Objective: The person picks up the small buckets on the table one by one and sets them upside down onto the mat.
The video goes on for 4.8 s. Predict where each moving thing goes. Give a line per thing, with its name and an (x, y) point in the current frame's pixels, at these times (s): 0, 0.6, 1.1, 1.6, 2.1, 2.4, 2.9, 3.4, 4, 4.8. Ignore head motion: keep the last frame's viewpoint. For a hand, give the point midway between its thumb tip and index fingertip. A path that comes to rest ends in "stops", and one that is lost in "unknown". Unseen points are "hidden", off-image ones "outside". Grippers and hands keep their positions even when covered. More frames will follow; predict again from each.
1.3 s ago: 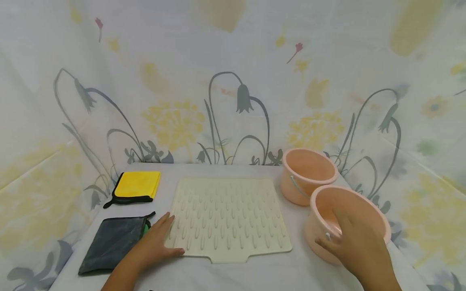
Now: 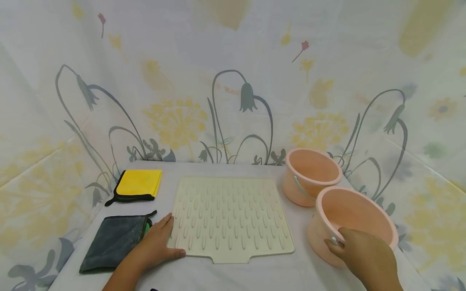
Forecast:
small pink plastic bucket: (352, 226) (346, 224) (334, 219) (320, 214) (306, 210) (297, 206) (282, 198) (271, 194) (258, 195) (246, 197)
right hand: (337, 245) (334, 242) (326, 240) (315, 237) (303, 235) (295, 229) (284, 225) (275, 221) (266, 220) (258, 213)

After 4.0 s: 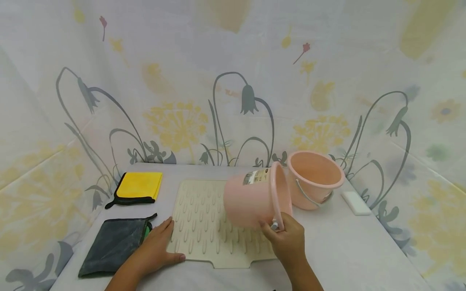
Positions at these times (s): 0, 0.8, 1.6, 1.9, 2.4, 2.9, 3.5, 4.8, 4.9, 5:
small pink plastic bucket: (258, 198) (247, 200) (240, 202) (237, 206) (233, 208) (232, 207) (231, 207) (212, 202) stops
right hand: (267, 224) (258, 217) (252, 222) (250, 220) (245, 223) (245, 226) (245, 229) (277, 226) (278, 227) (280, 230)

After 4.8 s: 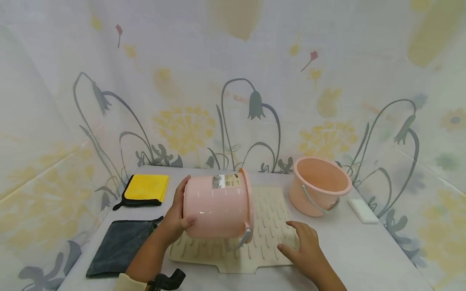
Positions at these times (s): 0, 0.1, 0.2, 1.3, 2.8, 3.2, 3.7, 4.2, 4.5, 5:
small pink plastic bucket: (218, 205) (218, 205) (217, 204) (179, 191) (196, 197) (203, 203) (207, 204) stops
left hand: (198, 193) (198, 193) (198, 193) (161, 177) (196, 178) (206, 182) (215, 182) (219, 179) (225, 181) (228, 181)

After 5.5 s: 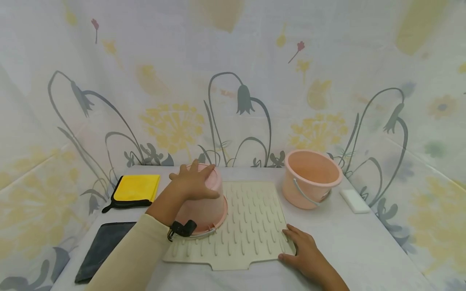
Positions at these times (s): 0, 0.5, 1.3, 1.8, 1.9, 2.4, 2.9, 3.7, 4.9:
left hand: (218, 178) (213, 165) (179, 185) (180, 212) (182, 218) (184, 235) (186, 241) (188, 243) (189, 245)

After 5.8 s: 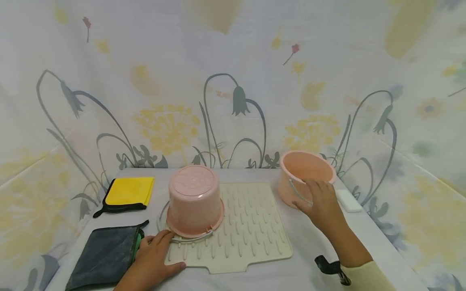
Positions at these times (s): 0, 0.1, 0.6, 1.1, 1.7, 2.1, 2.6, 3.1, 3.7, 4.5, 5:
small pink plastic bucket: (306, 179) (306, 179) (306, 180) (306, 180) (306, 180) (307, 180) (308, 181) (304, 180) (295, 184) (279, 193) (280, 195)
right hand: (299, 191) (300, 188) (294, 187) (296, 192) (297, 192) (298, 191) (302, 193) (301, 197) (296, 204) (293, 210) (298, 207)

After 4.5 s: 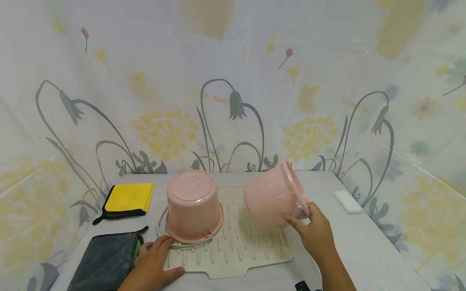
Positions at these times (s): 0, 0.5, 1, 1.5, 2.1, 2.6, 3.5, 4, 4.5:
small pink plastic bucket: (277, 196) (279, 197) (277, 201) (275, 203) (274, 205) (273, 205) (261, 195) (253, 185) (249, 184)
left hand: (184, 254) (183, 249) (207, 232) (245, 210) (250, 203) (252, 203) (244, 184) (245, 165) (253, 162)
right hand: (292, 212) (296, 210) (294, 214) (293, 217) (292, 218) (290, 219) (306, 219) (299, 242) (304, 243)

